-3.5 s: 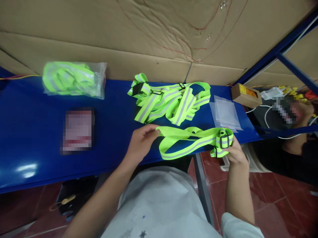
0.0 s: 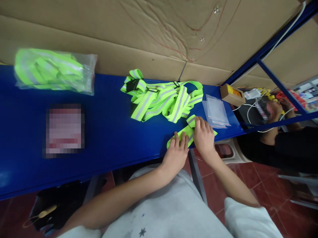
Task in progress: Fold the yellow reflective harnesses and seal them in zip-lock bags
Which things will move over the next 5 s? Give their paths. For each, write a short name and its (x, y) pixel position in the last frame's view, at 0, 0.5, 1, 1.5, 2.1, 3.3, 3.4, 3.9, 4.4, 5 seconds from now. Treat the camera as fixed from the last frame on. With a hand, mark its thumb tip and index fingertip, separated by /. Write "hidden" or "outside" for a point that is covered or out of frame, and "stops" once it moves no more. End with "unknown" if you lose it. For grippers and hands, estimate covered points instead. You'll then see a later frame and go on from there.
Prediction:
yellow reflective harness: (189, 134) (187, 135) (187, 134) (189, 131) (190, 138) (190, 141) (190, 141) (176, 149) (185, 140) (240, 151)
left hand: (186, 149)/(189, 136) (182, 153)/(187, 142) (185, 154)/(188, 149) (195, 151)/(198, 148) (196, 146)/(200, 147) (194, 151)/(187, 119) (193, 153)/(188, 126) (178, 145)/(172, 136) (190, 144)/(181, 129) (223, 123)/(221, 121)
right hand: (196, 128)/(193, 119) (191, 130)/(192, 121) (187, 133)/(191, 119) (189, 129)/(191, 117) (191, 141)/(185, 131) (185, 134)/(185, 132) (186, 133)/(186, 132) (184, 138)/(182, 137) (194, 135)/(186, 129) (256, 143)/(243, 142)

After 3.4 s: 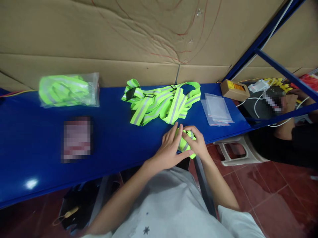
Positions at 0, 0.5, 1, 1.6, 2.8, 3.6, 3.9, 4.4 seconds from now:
yellow reflective harness: (187, 141) (172, 150) (178, 141) (244, 149) (199, 149) (217, 154) (206, 149) (206, 152)
clear zip-lock bag: (217, 107) (217, 107) (217, 107) (217, 109) (193, 121) (194, 119) (189, 124) (197, 122)
left hand: (190, 153)/(183, 126) (173, 146)/(169, 137) (184, 145)/(175, 130) (222, 120)/(220, 119) (187, 135)/(185, 139) (189, 149)/(194, 150) (190, 151)/(192, 152) (194, 153)/(194, 156)
right hand: (182, 133)/(183, 133) (179, 139)/(177, 138) (184, 135)/(179, 130) (259, 139)/(247, 139) (194, 145)/(196, 125) (218, 139)/(204, 125) (203, 139)/(205, 130) (209, 140)/(205, 134)

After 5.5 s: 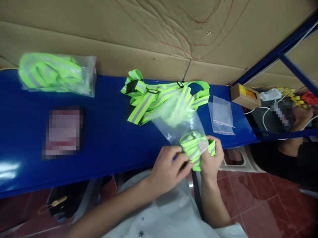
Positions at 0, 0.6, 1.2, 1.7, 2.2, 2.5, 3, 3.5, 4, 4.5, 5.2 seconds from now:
yellow reflective harness: (195, 150) (180, 144) (173, 139) (177, 135) (168, 133) (159, 136) (170, 132) (174, 139) (166, 152) (166, 151) (162, 140)
clear zip-lock bag: (180, 126) (156, 108) (155, 103) (165, 99) (166, 83) (153, 90) (155, 100) (132, 138) (148, 148) (147, 150) (140, 138)
left hand: (188, 163)/(186, 162) (182, 143)/(178, 133) (171, 132)/(176, 126) (174, 132)/(176, 126) (170, 131)/(171, 121) (161, 130)/(165, 122) (165, 135)/(172, 125) (167, 140)/(160, 122) (164, 169)/(162, 167) (166, 161)/(164, 164) (166, 151)/(163, 134)
right hand: (200, 143)/(203, 139) (189, 148)/(191, 137) (182, 137)/(190, 129) (183, 140)/(187, 132) (179, 140)/(177, 130) (166, 144)/(181, 131) (184, 137)/(185, 129) (180, 153)/(183, 146) (173, 170)/(170, 171) (175, 168)/(171, 168) (166, 147)/(172, 140)

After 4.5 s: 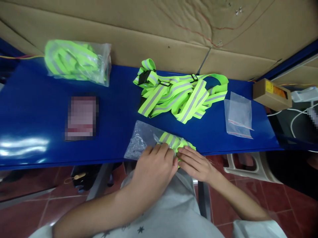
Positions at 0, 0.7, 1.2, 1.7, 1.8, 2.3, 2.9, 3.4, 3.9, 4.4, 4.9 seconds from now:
yellow reflective harness: (174, 147) (171, 135) (161, 128) (160, 113) (160, 109) (151, 126) (150, 126) (151, 127) (152, 130) stops
clear zip-lock bag: (154, 143) (148, 131) (157, 127) (158, 109) (160, 104) (150, 123) (150, 125) (151, 126) (152, 129) stops
left hand: (173, 157)/(170, 160) (174, 147)/(172, 129) (185, 138)/(178, 124) (168, 99)/(158, 97) (157, 92)/(149, 92) (146, 104)/(146, 112) (146, 112)/(148, 116) (149, 116)/(151, 119) (150, 120)/(153, 122) stops
right hand: (182, 165)/(177, 165) (174, 143)/(181, 136) (179, 129)/(185, 125) (178, 114)/(183, 92) (176, 103)/(181, 94) (165, 107)/(172, 113) (171, 111)/(171, 111) (171, 114)/(171, 113) (168, 118)/(168, 116) (166, 123)/(166, 120) (163, 124)/(163, 121)

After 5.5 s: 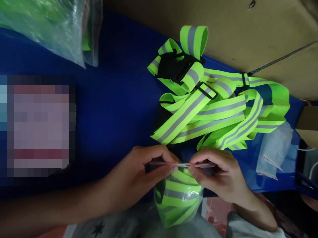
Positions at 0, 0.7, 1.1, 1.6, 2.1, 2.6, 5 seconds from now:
yellow reflective harness: (179, 196) (182, 199) (183, 199) (183, 199) (182, 201) (180, 203) hidden
clear zip-lock bag: (179, 194) (183, 197) (183, 196) (184, 196) (183, 199) (180, 201) hidden
left hand: (180, 165)/(178, 171) (181, 170)/(180, 173) (181, 168)/(179, 173) (180, 169)/(181, 171) (177, 173)/(184, 175) (176, 174)/(180, 173) unknown
right hand: (188, 172)/(190, 169) (195, 176)/(196, 173) (192, 175)/(194, 171) (192, 171)/(193, 171) (189, 172)/(187, 172) (184, 176)/(183, 173) unknown

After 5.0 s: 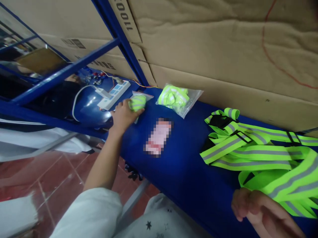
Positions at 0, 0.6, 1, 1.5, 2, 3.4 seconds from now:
yellow reflective harness: (137, 103) (152, 96) stops
clear zip-lock bag: (139, 103) (152, 96) stops
zip-lock bag packed with a yellow harness: (178, 99) (178, 99) (178, 99) (166, 87) (174, 113) (180, 113)
left hand: (145, 109)/(132, 101) (155, 98)/(151, 89) (179, 124)/(179, 100) (165, 95)/(165, 75) (174, 113)/(180, 109) (221, 145)/(251, 147)

